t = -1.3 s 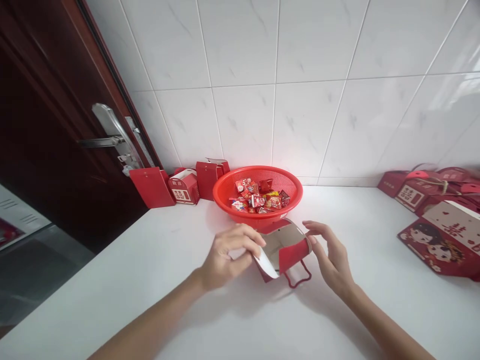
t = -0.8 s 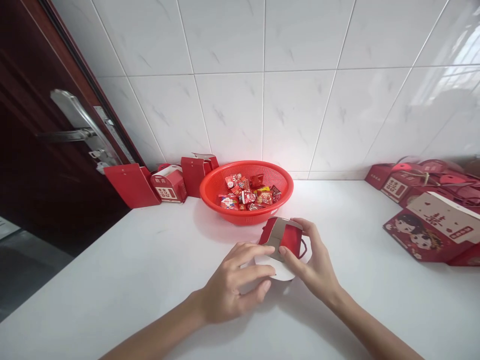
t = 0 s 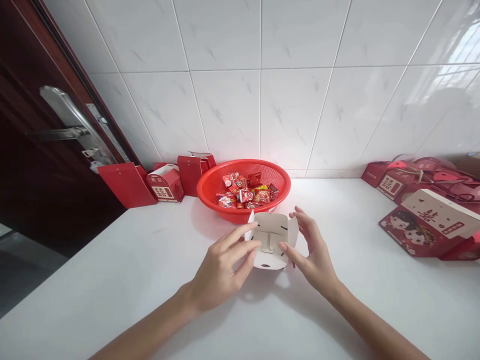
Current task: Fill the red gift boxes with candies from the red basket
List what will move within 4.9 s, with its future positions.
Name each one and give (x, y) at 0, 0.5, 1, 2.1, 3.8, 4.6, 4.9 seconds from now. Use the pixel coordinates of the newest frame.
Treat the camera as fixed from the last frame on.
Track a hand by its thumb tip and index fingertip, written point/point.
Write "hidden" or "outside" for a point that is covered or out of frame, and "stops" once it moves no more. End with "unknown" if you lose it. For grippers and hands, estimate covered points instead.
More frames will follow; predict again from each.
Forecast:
red gift box with white interior: (270, 241) (275, 243) (272, 241) (268, 243) (260, 249) stops
left hand: (251, 250)/(262, 248) (261, 251)/(271, 253) (259, 240)/(271, 242) (236, 242)/(252, 235) (244, 182)/(242, 179) (241, 177)/(239, 175) (243, 186)/(241, 184)
right hand: (280, 241)/(291, 217) (292, 232)/(293, 239) (300, 227)/(302, 246) (302, 239)/(290, 214) (284, 232)/(282, 241) stops

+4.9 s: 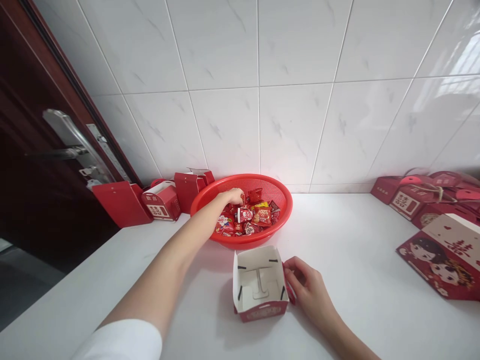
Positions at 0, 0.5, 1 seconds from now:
left hand: (244, 203)/(242, 200) (248, 202)/(247, 198) (251, 196)/(249, 193)
right hand: (285, 265)/(283, 277) (290, 269)/(291, 285) (287, 273)/(288, 282)

